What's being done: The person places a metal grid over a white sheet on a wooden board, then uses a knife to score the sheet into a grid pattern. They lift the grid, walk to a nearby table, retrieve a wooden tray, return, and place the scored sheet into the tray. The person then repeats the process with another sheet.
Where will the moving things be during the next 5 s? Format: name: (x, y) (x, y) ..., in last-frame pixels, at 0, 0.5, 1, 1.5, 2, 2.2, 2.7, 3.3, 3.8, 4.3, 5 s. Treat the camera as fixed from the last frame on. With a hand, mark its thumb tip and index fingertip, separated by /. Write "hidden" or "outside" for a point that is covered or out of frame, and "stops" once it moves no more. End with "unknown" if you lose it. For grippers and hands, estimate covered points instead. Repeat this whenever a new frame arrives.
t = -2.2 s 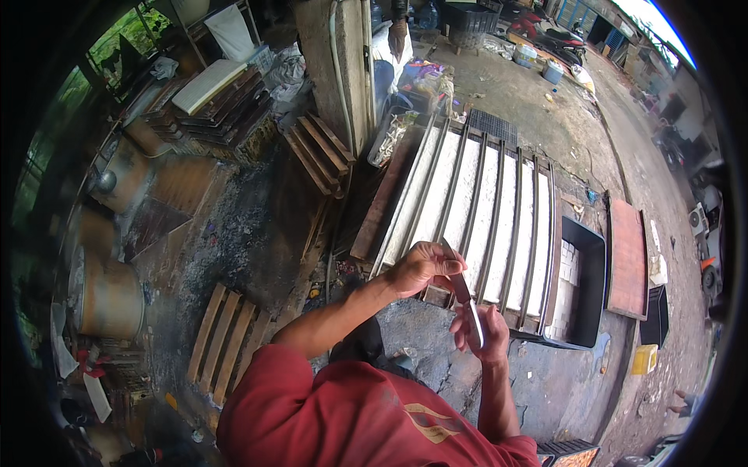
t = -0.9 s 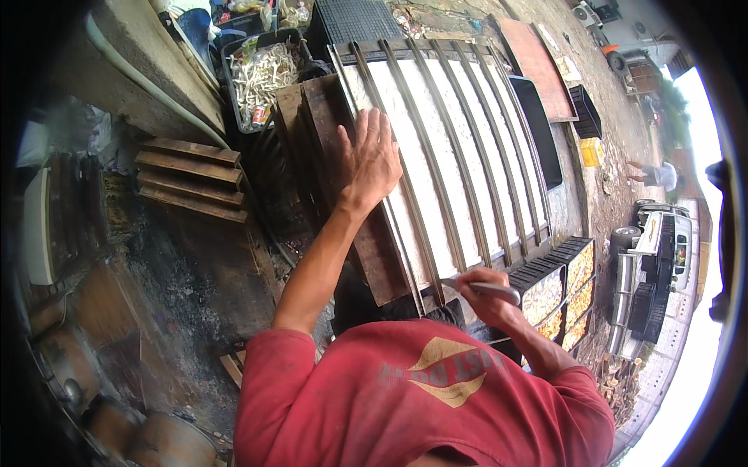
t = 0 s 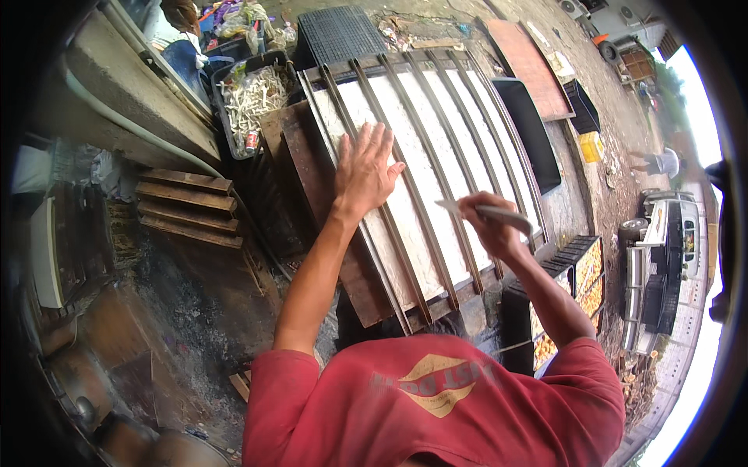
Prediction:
kitchen knife: (479, 212) (489, 215) (445, 67) (517, 187) (523, 201) (535, 212) (504, 119) (505, 279) (571, 238) (528, 130) (508, 113)
metal cutting grid with parallel bars: (427, 181) (427, 181) (427, 181) (427, 181) (427, 181) (427, 181) (427, 181) (406, 164) (500, 127) (428, 179) (425, 178)
right hand: (464, 211)/(464, 210) (468, 207)/(467, 203) (422, 63)/(422, 61) (504, 185)/(503, 184) (509, 196)/(507, 196) (523, 213)/(520, 212) (490, 121)/(489, 118) (504, 270)/(500, 264) (564, 224)/(561, 212) (522, 133)/(518, 125) (505, 118)/(499, 109)

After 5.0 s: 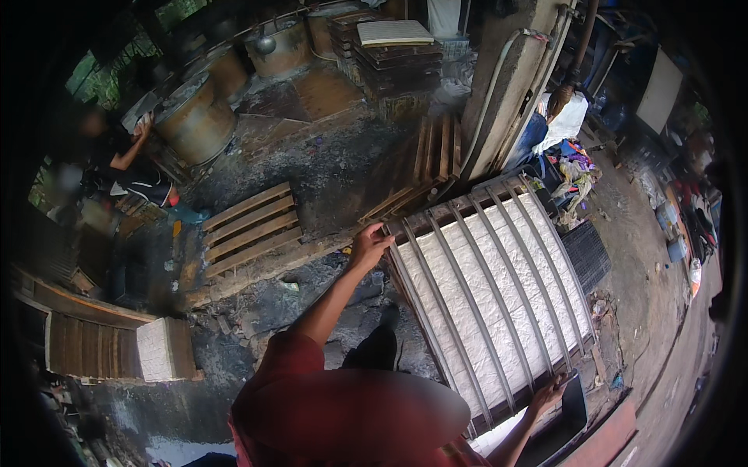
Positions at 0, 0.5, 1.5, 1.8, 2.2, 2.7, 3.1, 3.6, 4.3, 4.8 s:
kitchen knife: (563, 381) (564, 368) (464, 263) (445, 250) (500, 386) (485, 253) (494, 309) (522, 290) (559, 380) (533, 279)
left hand: (395, 236)/(384, 225) (391, 227)/(381, 222) (397, 249)/(389, 246) (398, 249)/(389, 241) (454, 293)/(451, 257) (452, 294)/(445, 254) (450, 294)/(445, 253) (448, 292)/(448, 254) stops
right hand: (559, 376)/(564, 373) (558, 366)/(559, 367) (449, 256)/(451, 252) (428, 245)/(425, 238) (487, 375)/(486, 374) (470, 245)/(469, 241) (483, 305)/(480, 299) (514, 285)/(510, 281) (542, 377)/(543, 376) (522, 276)/(519, 272)

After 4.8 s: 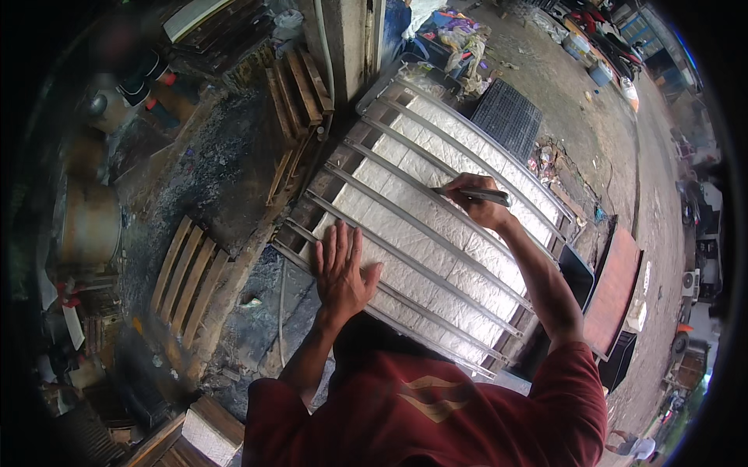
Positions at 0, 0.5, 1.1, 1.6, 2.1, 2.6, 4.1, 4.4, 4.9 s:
kitchen knife: (470, 193) (465, 149) (571, 252) (437, 101) (572, 218) (555, 277) outside (511, 434) (375, 305)
metal cutting grid with parallel bars: (430, 222) (430, 222) (430, 222) (430, 222) (430, 222) (439, 224) (474, 365) (482, 382) (431, 377)
left hand: (378, 266)/(355, 229) (377, 267)/(356, 230) (374, 266)/(355, 229) (374, 270)/(355, 235) (363, 257)/(347, 223) (324, 186)/(308, 168) (468, 363)/(469, 354) (461, 382)/(462, 371) (327, 291)/(330, 251)
right hand: (455, 195)/(449, 192) (449, 150)/(446, 144) (551, 249)/(552, 249) (413, 108)/(410, 106) (556, 222)/(554, 221) (553, 273)/(558, 265) outside (483, 446)/(495, 440) (373, 335)/(387, 310)

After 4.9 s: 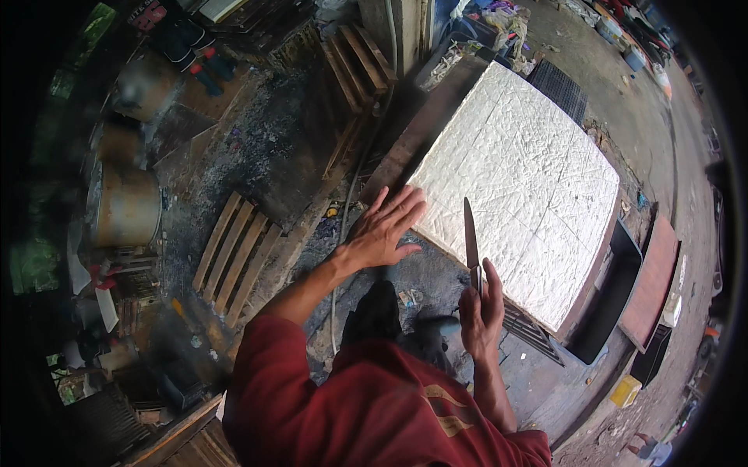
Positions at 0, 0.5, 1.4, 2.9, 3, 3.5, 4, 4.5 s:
kitchen knife: (473, 257) (420, 223) (436, 186) (472, 256) (473, 264) (497, 221) (480, 177) (495, 266)
left hand: (417, 247)/(424, 204) (405, 251)/(411, 220) (425, 216)/(424, 178) (450, 245)/(461, 213) (453, 256)/(470, 224) (459, 200)/(459, 153) (455, 167)/(453, 132) (475, 259)/(483, 224)
right hand: (473, 288)/(483, 263) (423, 265)/(425, 229) (444, 224)/(445, 188) (474, 295)/(479, 258) (475, 305)/(480, 269) (496, 260)/(513, 223) (486, 210)/(488, 178) (496, 305)/(502, 275)

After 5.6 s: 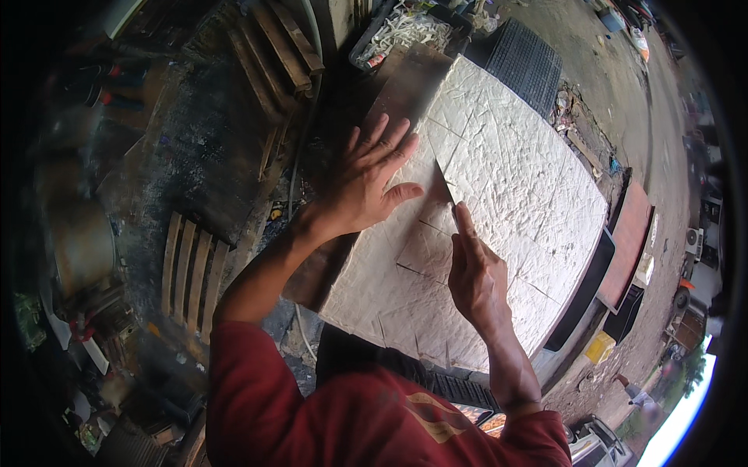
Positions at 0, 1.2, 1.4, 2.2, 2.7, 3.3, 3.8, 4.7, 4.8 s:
kitchen knife: (451, 201) (507, 382) (494, 221) (490, 259) (497, 347) (535, 356) (471, 78) (519, 307) (518, 328)
left hand: (418, 191)/(414, 138) (459, 366)/(484, 330) (440, 170)/(427, 117) (443, 216)/(444, 174) (470, 339)/(477, 308) (482, 356)/(503, 313) (453, 118)/(442, 75) (468, 279)/(466, 240) (474, 302)/(474, 266)
right hand: (457, 243)/(463, 202) (506, 410)/(517, 393) (495, 257)/(504, 223) (492, 301)/(501, 267) (494, 376)/(504, 355) (530, 382)/(547, 361) (480, 115)/(482, 87) (516, 339)/(527, 313) (515, 355)/(525, 332)

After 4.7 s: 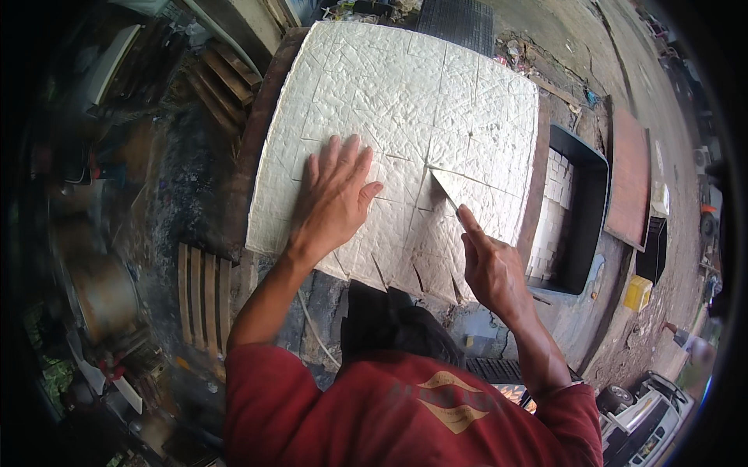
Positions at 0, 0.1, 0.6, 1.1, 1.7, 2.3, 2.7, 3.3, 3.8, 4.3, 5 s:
kitchen knife: (453, 203) (468, 232) (507, 332) (442, 116) (396, 69) (476, 193) (508, 263) (441, 83) (438, 86) (493, 178) (524, 156)
left hand: (378, 186)/(366, 150) (397, 210)/(384, 173) (471, 301)/(487, 265) (365, 190)/(335, 138) (356, 195)/(331, 143) (345, 177)/(319, 128) unknown
right hand: (469, 245)/(466, 208) (479, 269)/(478, 235) (518, 358)/(517, 333) (457, 149)/(456, 117) (410, 92)/(403, 71) (487, 229)/(485, 197) (519, 296)/(518, 272) (456, 106)/(453, 84) (452, 109)/(447, 84) (509, 213)/(506, 182) (541, 189)/(537, 161)

